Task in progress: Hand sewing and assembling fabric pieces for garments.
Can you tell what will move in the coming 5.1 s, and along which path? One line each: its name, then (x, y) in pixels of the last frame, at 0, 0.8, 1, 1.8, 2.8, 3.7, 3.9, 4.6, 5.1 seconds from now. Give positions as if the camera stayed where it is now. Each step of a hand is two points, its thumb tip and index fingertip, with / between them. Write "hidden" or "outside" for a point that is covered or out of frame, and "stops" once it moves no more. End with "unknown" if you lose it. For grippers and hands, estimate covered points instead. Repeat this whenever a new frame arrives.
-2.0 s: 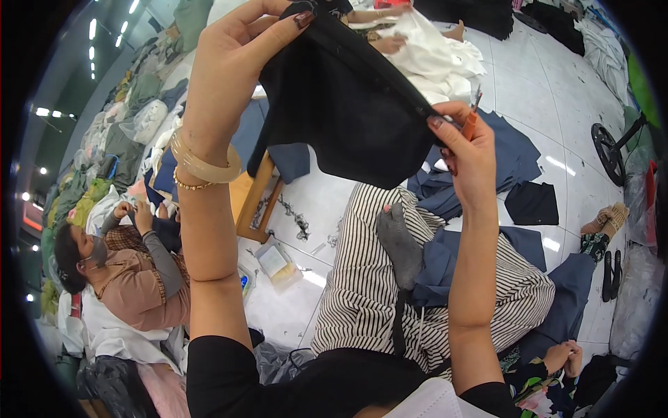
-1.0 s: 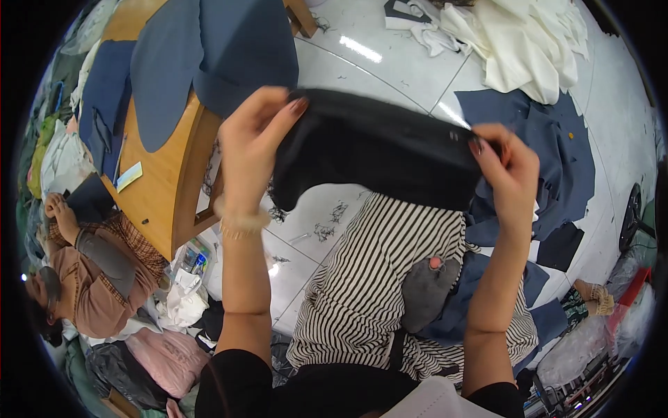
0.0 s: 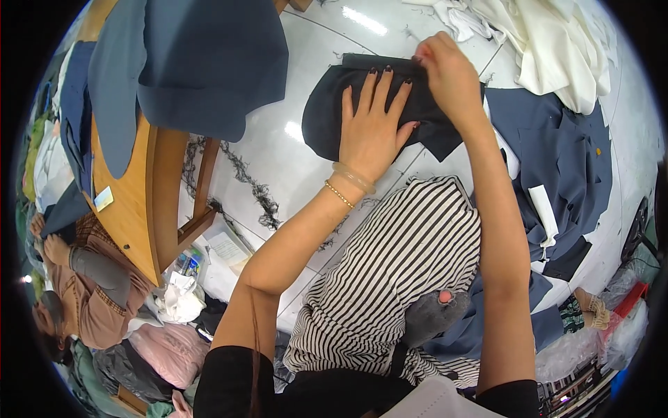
orange-handled seam ripper: (417, 59) (426, 63) (414, 61) (427, 67) (417, 62) (463, 48) (505, 49) (417, 43) (421, 62)
right hand: (418, 57)/(420, 53) (428, 60)/(429, 58) (422, 67)/(422, 64) (429, 67)/(430, 64) (424, 66)/(423, 66) (464, 52)/(460, 47) (504, 49)/(502, 45) (414, 40)/(412, 38) (415, 74)/(413, 64)

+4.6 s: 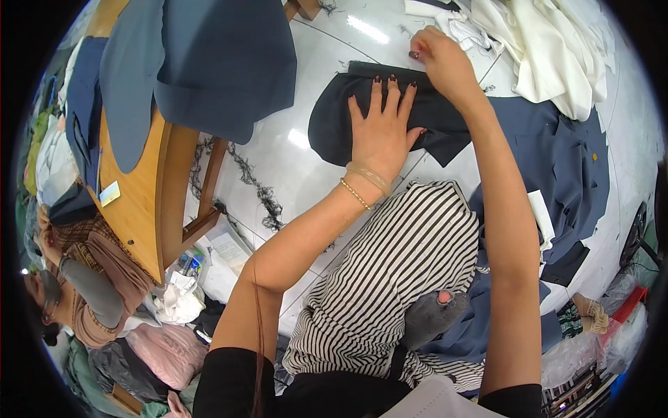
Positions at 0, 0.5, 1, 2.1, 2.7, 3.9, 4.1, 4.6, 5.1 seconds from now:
black fabric piece: (409, 113) (394, 115) (392, 114) (388, 115) (390, 115) (388, 115) (386, 114) (388, 115) (388, 109)
orange-handled seam ripper: (420, 53) (423, 72) (421, 73) (420, 74) (421, 74) (423, 75) (421, 74) (422, 73) (419, 56)
left hand: (419, 128)/(411, 86) (386, 90)/(382, 74) (374, 63)/(370, 58) (361, 60)/(355, 57) (381, 75)/(373, 70) (355, 58)/(351, 54) (348, 60)/(344, 56) (370, 71)/(372, 66) (367, 55)/(367, 53)
right hand: (417, 50)/(415, 49) (417, 83)/(416, 74) (414, 82)/(414, 74) (415, 82)/(413, 74) (416, 82)/(415, 72) (417, 82)/(415, 72) (416, 82)/(414, 72) (412, 80)/(414, 73) (416, 62)/(419, 61)

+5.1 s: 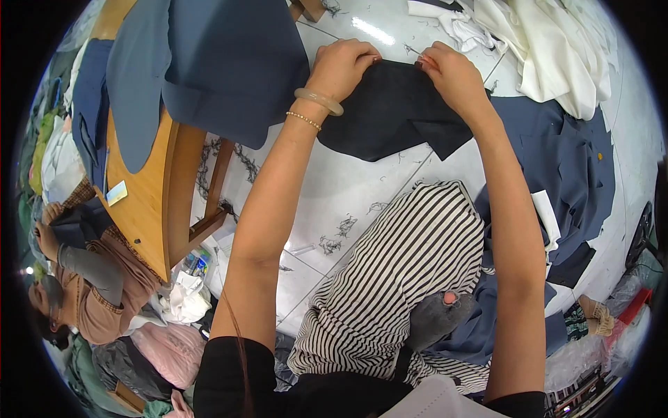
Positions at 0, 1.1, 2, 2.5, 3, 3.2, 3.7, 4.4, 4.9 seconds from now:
black fabric piece: (395, 110) (400, 108) (412, 113) (420, 120) (398, 112) (413, 113) (414, 101) stops
orange-handled seam ripper: (424, 57) (462, 66) (502, 102) (477, 59) (503, 137) (510, 174) (512, 265) (444, 345) (462, 348)
left hand: (372, 57)/(372, 55) (373, 64)/(375, 59) (417, 178)/(422, 170) (422, 137)/(417, 90) (397, 125)/(391, 82) (399, 120)/(397, 81) (417, 124)/(423, 91) (458, 340)/(468, 334) (440, 346)/(472, 338)
right hand: (422, 63)/(424, 62) (458, 73)/(456, 63) (489, 99)/(496, 104) (458, 63)/(471, 70) (436, 68)/(455, 64) (455, 85)/(474, 81) (505, 270)/(500, 267) (437, 351)/(433, 345) (461, 345)/(464, 346)

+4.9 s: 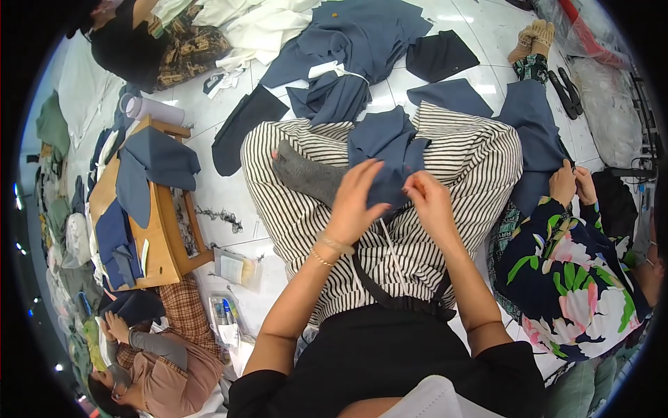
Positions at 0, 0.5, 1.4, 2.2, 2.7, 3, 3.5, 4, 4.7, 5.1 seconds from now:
orange-handled seam ripper: (414, 188) (413, 178) (389, 177) (347, 181) (361, 161) (315, 181) (314, 168) (305, 189) (310, 181) (320, 163)
blue-gray fabric piece: (386, 157) (386, 160) (295, 216) (317, 205) (306, 212) (294, 220) (299, 217) (303, 221) (306, 219) (312, 214)
left hand: (382, 202)/(379, 165) (388, 189)/(386, 172) (213, 262)/(211, 258) (306, 210)/(301, 203) (273, 211)/(268, 210) (270, 203)/(269, 194) (272, 188)/(268, 161) (280, 183)/(274, 155) (283, 184)/(271, 152) (301, 190)/(293, 174)
right hand: (410, 188)/(414, 184) (406, 191)/(405, 167) (379, 184)/(379, 179) (341, 184)/(342, 180) (352, 173)/(349, 161) (304, 197)/(298, 184) (294, 182)/(294, 177) (296, 183)/(297, 180) (296, 183)/(299, 177) (303, 177)/(308, 178)

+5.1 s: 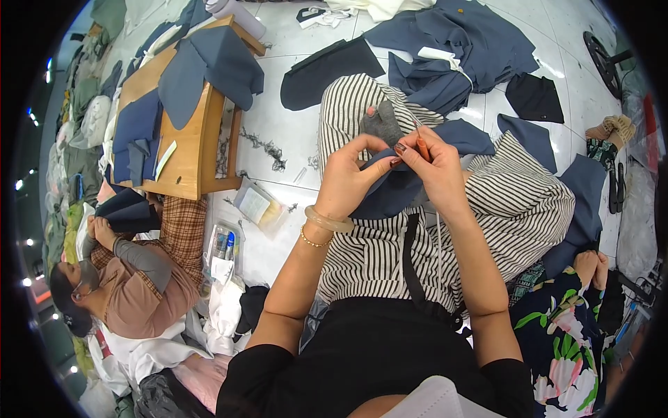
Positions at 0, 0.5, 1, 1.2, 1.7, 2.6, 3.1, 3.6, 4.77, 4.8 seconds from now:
orange-handled seam ripper: (422, 144) (428, 140) (426, 142) (426, 143) (425, 145) (434, 147) (440, 148) (420, 158) (396, 160) (397, 160)
blue-gray fabric piece: (389, 189) (393, 188) (393, 188) (394, 188) (392, 188) (390, 188) (393, 188) (387, 197) (375, 157) (375, 159)
left hand: (388, 160)/(385, 140) (391, 159)/(396, 153) (389, 156)/(397, 151) (388, 157)/(396, 152) (388, 156)/(395, 152) (391, 170)/(393, 161) (390, 158)/(402, 161) (385, 163)/(392, 161) (360, 166)/(360, 148) (361, 166)/(362, 148)
right hand: (400, 149)/(401, 151) (403, 146)/(404, 143) (405, 149)/(403, 148) (406, 151)/(403, 149) (406, 150)/(398, 147) (409, 150)/(407, 148) (413, 151)/(417, 143) (402, 167)/(394, 141) (401, 162)/(400, 154) (400, 160)/(399, 154)

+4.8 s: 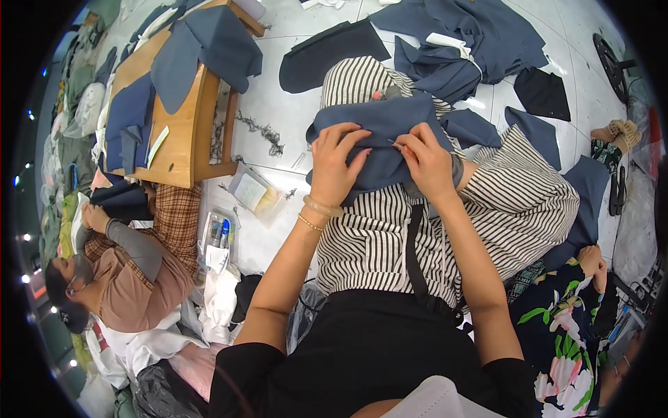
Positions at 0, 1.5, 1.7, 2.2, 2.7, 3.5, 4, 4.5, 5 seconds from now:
orange-handled seam ripper: (402, 147) (414, 146) (427, 144) (394, 167) (366, 142) (364, 130) (362, 147) stops
blue-gray fabric piece: (379, 146) (381, 146) (381, 146) (372, 143) (363, 149) stops
left hand: (364, 153)/(365, 134) (366, 152)/(366, 136) (361, 154)/(365, 136) (356, 155)/(353, 132) (363, 161)/(347, 118) (362, 163)/(335, 122) (364, 163)/(352, 125) (363, 164)/(346, 123) (365, 163)/(357, 124)
right hand: (406, 148)/(404, 141) (412, 144)/(413, 140) (418, 141)/(420, 140) (391, 158)/(387, 140) (368, 141)/(368, 136) (363, 135)/(367, 132) (370, 143)/(373, 140) (362, 142)/(366, 139) (370, 146)/(370, 140)

